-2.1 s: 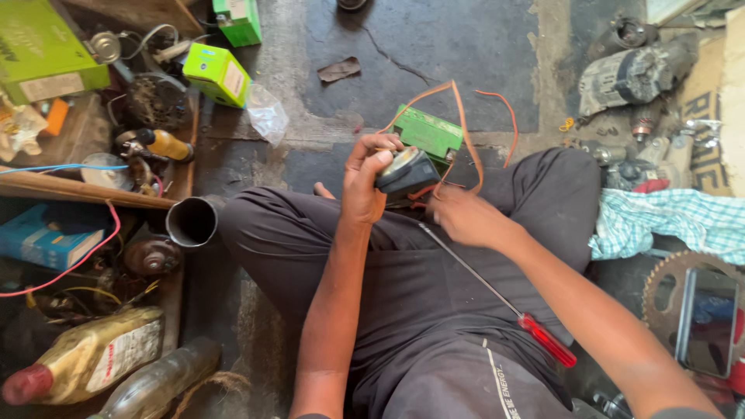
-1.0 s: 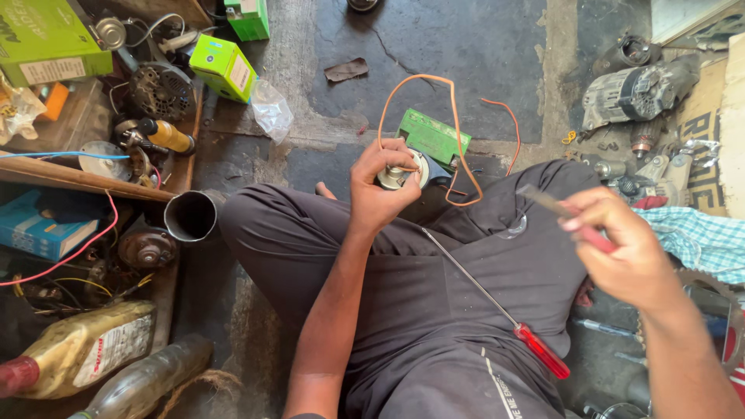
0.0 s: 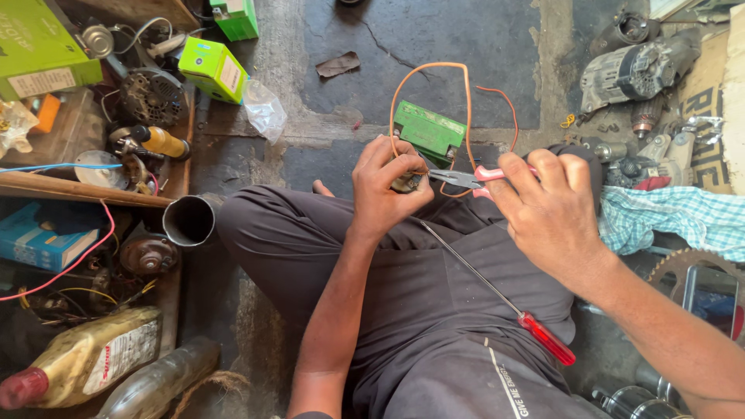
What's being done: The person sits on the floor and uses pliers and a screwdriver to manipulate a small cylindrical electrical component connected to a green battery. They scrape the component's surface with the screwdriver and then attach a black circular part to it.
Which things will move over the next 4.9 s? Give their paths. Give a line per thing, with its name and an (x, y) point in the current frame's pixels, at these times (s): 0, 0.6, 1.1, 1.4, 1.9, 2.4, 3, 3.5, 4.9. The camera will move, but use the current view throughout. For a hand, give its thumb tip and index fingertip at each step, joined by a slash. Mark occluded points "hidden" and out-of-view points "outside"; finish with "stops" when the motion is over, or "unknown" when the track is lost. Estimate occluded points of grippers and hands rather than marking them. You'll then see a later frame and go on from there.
small black horn with round metal body: (407, 179) (411, 182) (414, 183) (415, 184) (425, 189) (430, 212) (431, 223) (439, 190) (445, 177)
pink-handled needle-nose pliers: (469, 180) (468, 179) (471, 179) (473, 181) (496, 193) (502, 186) (489, 183) (490, 181) (500, 187)
long looped orange wire: (464, 66) (465, 66) (473, 63) (481, 69) (514, 90) (466, 93) (501, 110) (474, 88) (466, 75)
left hand: (422, 179)/(420, 167) (427, 178)/(423, 168) (429, 179)/(425, 169) (431, 180)/(427, 169) (437, 197)/(438, 183) (426, 185)/(435, 184) (431, 196)/(443, 195) (439, 180)/(440, 175) (465, 195)/(450, 155)
right hand: (496, 198)/(491, 177) (484, 197)/(489, 177) (489, 196)/(496, 180) (491, 199)/(497, 186) (541, 202)/(516, 198) (533, 194)/(522, 181) (523, 184)/(504, 177) (508, 191)/(514, 188) (519, 208)/(504, 195)

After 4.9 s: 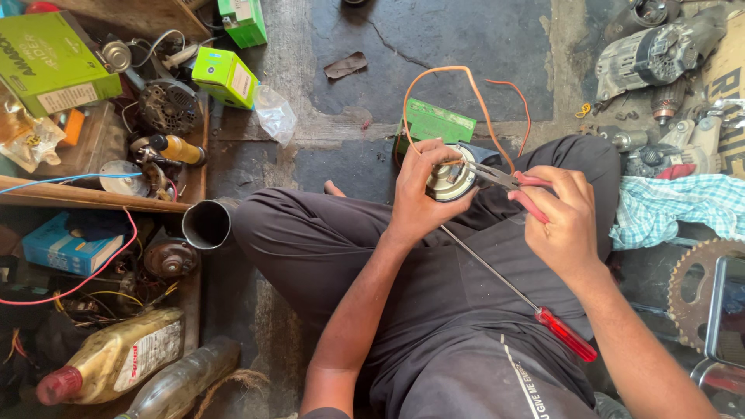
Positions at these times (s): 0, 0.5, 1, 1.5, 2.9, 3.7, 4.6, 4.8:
small black horn with round metal body: (451, 175) (453, 177) (452, 180) (450, 180) (447, 184) (449, 184) (342, 165) (358, 153)
pink-handled needle-nose pliers: (509, 182) (505, 187) (506, 193) (505, 201) (508, 177) (504, 176) (499, 263) (504, 253)
long looped orange wire: (467, 70) (476, 70) (492, 89) (499, 128) (461, 70) (461, 75) (448, 125) (483, 139)
left hand: (472, 192)/(454, 152) (465, 193)/(459, 159) (464, 193)/(462, 160) (460, 194)/(461, 163) (464, 199)/(457, 166) (466, 190)/(451, 162) (325, 146)/(334, 123) (358, 149)/(346, 117)
right hand: (530, 202)/(513, 190) (526, 209)/(508, 197) (537, 228)/(511, 207) (523, 237)/(528, 236) (524, 187)/(524, 172) (523, 189)/(524, 187) (526, 294)/(508, 269) (545, 236)/(547, 219)

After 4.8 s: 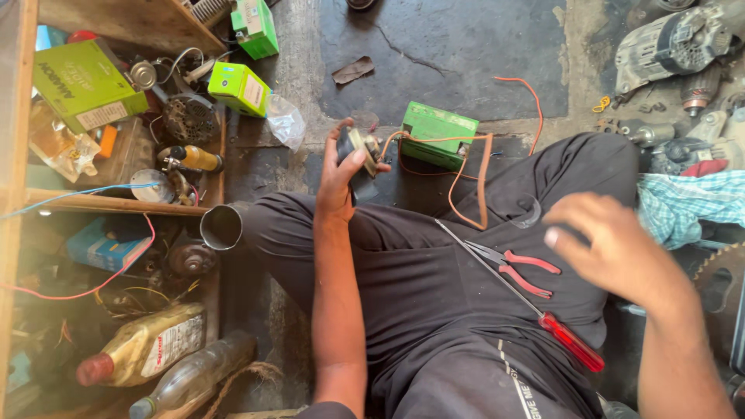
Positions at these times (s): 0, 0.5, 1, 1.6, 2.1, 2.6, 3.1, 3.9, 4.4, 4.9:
small black horn with round metal body: (360, 155) (386, 165) (407, 139) (378, 143) (394, 98) (407, 93) stops
long red-handled screwdriver: (540, 314) (540, 314) (540, 314) (540, 314) (540, 314) (543, 316) (608, 307) (560, 249) (494, 238) (492, 235)
long looped orange wire: (488, 139) (453, 186) (455, 223) (462, 194) (449, 205) (457, 204) (444, 196) (460, 203) stops
left hand: (358, 151)/(349, 120) (391, 143)/(407, 136) (401, 160)/(409, 115) (359, 120)/(381, 119) (397, 120)/(397, 80) (408, 110)/(408, 72) (409, 112)/(405, 69) (408, 96)/(406, 82) (410, 95)/(406, 72) (410, 94)/(406, 71)
right hand: (550, 241)/(553, 224) (467, 230)/(465, 164) (413, 141)/(407, 151) (442, 159)/(456, 103) (503, 203)/(513, 179) (554, 339)/(560, 312) (632, 344)/(619, 300) (577, 279)/(580, 252) (500, 254)/(500, 232) (496, 251)/(498, 229)

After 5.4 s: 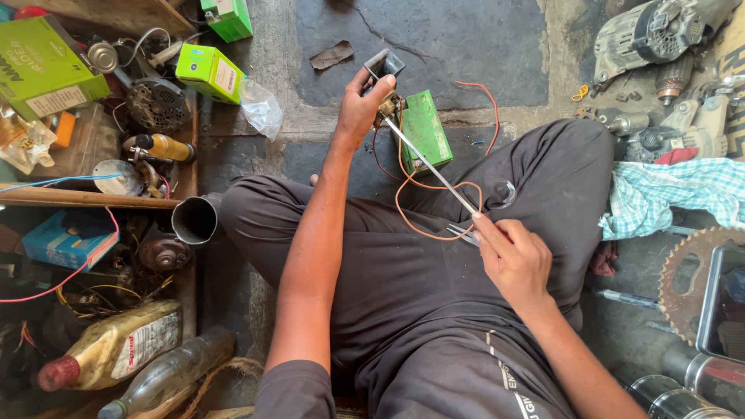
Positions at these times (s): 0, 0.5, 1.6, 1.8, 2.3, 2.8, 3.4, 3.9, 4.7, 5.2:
long red-handled screwdriver: (475, 214) (474, 222) (473, 220) (470, 222) (477, 220) (466, 227) (468, 228) (470, 228) (513, 234) (511, 233)
right hand: (478, 235)/(478, 216) (477, 248)/(481, 227) (478, 233)/(479, 226) (484, 234)/(477, 237) (480, 234)/(487, 227) (480, 237)/(483, 242) (473, 254)/(479, 241) (474, 254)/(481, 239) (512, 258)/(527, 244) (512, 260)/(525, 242)

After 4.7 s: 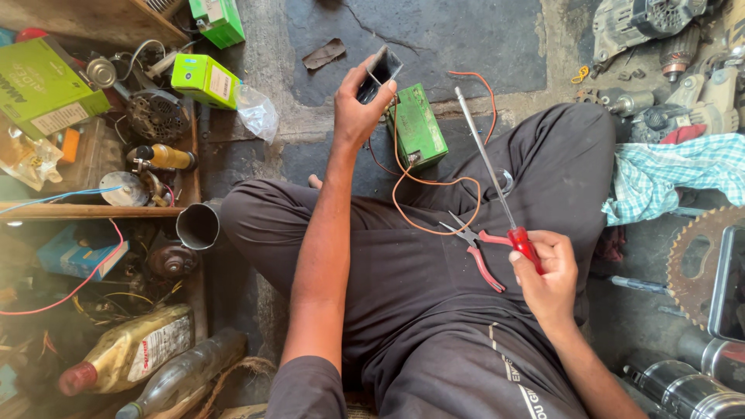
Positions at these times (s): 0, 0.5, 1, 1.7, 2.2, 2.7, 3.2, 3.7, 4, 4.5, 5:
long red-handled screwdriver: (513, 228) (510, 228) (480, 231) (480, 230) (482, 223) (474, 234) (520, 222) (539, 222) (535, 221) (519, 224) (484, 230)
left hand: (391, 86)/(379, 54) (376, 78)/(364, 52) (371, 75)/(378, 63) (373, 74)/(379, 66) (376, 79)/(380, 62) (378, 78)/(383, 64) (380, 73)/(372, 45) (389, 78)/(380, 50) (397, 79)/(381, 50) (387, 77)/(377, 50) (373, 75)/(382, 63)
right hand: (514, 253)/(528, 238) (514, 255)/(526, 236) (487, 254)/(498, 239) (487, 253)/(497, 237) (497, 244)/(498, 225) (499, 242)/(479, 253) (539, 242)/(533, 238) (556, 242)/(550, 236) (553, 243)/(548, 238) (539, 252)/(533, 238) (498, 256)/(505, 235)

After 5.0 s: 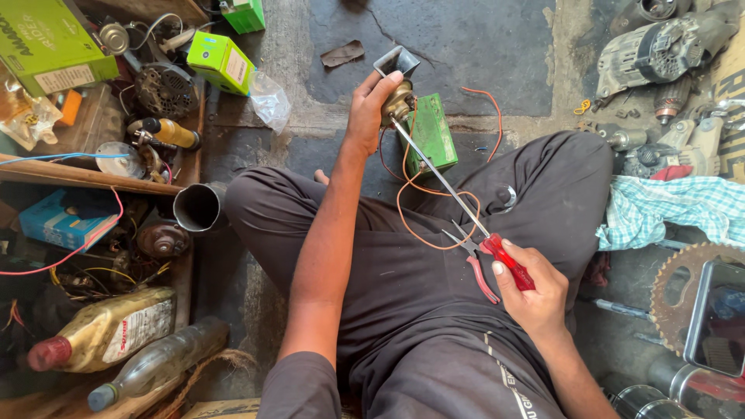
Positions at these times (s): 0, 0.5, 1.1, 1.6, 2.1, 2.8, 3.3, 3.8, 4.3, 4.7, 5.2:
long red-handled screwdriver: (487, 235) (489, 236) (489, 234) (487, 236) (495, 232) (490, 235) (566, 233) (558, 232) (556, 232) (557, 232) (550, 232)
left hand: (395, 76)/(404, 67) (395, 75)/(402, 67) (395, 75)/(403, 69) (401, 81)/(400, 62) (401, 78)/(407, 66) (404, 77)/(404, 56) (412, 79)/(401, 55) (412, 82)/(405, 59) (418, 84)/(404, 56) (412, 83)/(406, 60) (413, 88)/(408, 67)
right hand: (497, 260)/(507, 241) (498, 262)/(508, 242) (499, 261)/(509, 241) (496, 262)/(505, 247) (513, 258)/(496, 247) (515, 264)/(510, 246) (569, 260)/(580, 249) (563, 259)/(573, 247) (561, 261)/(570, 246) (562, 261)/(571, 247) (555, 264)/(565, 249)

